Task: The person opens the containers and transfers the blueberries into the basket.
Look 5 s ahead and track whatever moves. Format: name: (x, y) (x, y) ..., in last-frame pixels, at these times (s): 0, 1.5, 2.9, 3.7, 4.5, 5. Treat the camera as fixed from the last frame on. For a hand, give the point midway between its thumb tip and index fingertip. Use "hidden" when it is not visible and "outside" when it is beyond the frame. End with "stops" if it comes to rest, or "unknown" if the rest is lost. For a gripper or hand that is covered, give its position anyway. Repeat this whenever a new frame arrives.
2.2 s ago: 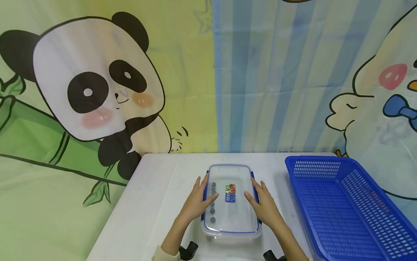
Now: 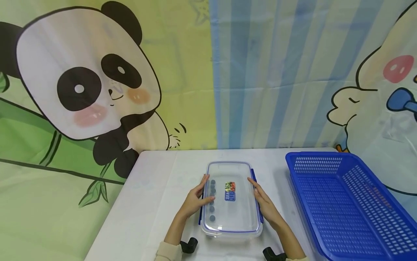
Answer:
clear lid with blue seal and label: (231, 196) (230, 197) (203, 182) (147, 198) (153, 205) (154, 203)
left hand: (210, 187) (207, 187) (177, 170) (129, 191) (136, 197) (137, 196)
right hand: (251, 185) (250, 187) (229, 174) (170, 189) (173, 197) (171, 198)

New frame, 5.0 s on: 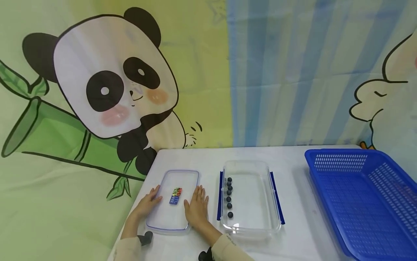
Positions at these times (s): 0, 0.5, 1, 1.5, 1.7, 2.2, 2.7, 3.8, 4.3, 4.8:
blueberry: hidden hidden hidden hidden hidden hidden hidden hidden (232, 220) (273, 179)
left hand: (157, 192) (181, 170) (222, 183) (224, 188) stops
right hand: (189, 194) (237, 168) (278, 189) (279, 180) (259, 177) (237, 207) (232, 223) (229, 225) (231, 218) (272, 178)

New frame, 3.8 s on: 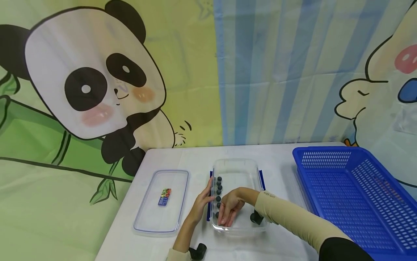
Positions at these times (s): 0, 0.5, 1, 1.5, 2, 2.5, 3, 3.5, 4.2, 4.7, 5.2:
blueberry: hidden (222, 220) (262, 178) (329, 179) (322, 194) hidden hidden hidden hidden hidden hidden
blueberry: (217, 215) (217, 215) (217, 215) (217, 215) (217, 215) (217, 215) (217, 215) (217, 215) (217, 215) (217, 212) (201, 229)
right hand: (219, 225) (220, 219) (261, 178) (330, 180) (331, 190) (291, 156) (224, 199) (221, 212) (218, 215) (217, 210) (230, 199)

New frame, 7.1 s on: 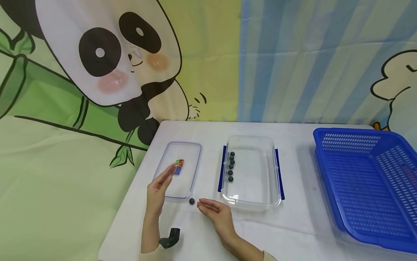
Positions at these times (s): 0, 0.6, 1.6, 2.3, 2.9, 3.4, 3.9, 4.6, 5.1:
blueberry: (192, 201) (192, 202) (193, 200) (190, 200) (260, 168) (338, 162) (373, 156) (349, 189) (347, 191)
left hand: (170, 173) (147, 185) (141, 191) (145, 189) (162, 177) (173, 174) (187, 170) (210, 167) (217, 168)
right hand: (198, 205) (190, 201) (190, 200) (188, 199) (260, 169) (341, 162) (374, 156) (351, 189) (347, 191)

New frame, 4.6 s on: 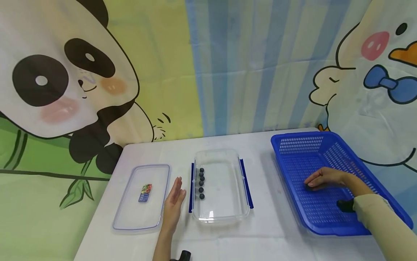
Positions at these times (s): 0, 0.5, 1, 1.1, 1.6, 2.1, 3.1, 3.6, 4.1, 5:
blueberry: (307, 186) (306, 188) (302, 198) (302, 198) hidden hidden hidden hidden hidden hidden
blueberry: (202, 196) (202, 196) (202, 196) (202, 196) (202, 196) (202, 196) (200, 198) (202, 196) (232, 174) (307, 180)
left hand: (179, 185) (186, 186) (187, 186) (188, 185) (191, 186) stops
right hand: (308, 185) (306, 188) (308, 185) (307, 181) (254, 165) (205, 187) (200, 198) (202, 195) (232, 174) (310, 179)

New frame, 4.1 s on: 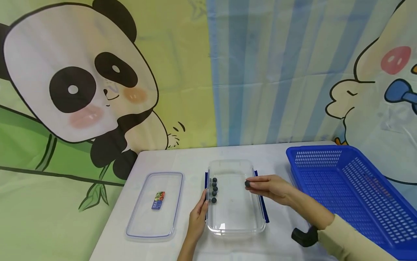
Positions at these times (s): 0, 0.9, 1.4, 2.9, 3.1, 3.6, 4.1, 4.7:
blueberry: (248, 183) (327, 194) (328, 204) hidden hidden hidden hidden hidden
right hand: (248, 183) (330, 193) (333, 203) (228, 184) (217, 191) (214, 192) (216, 197) (214, 200)

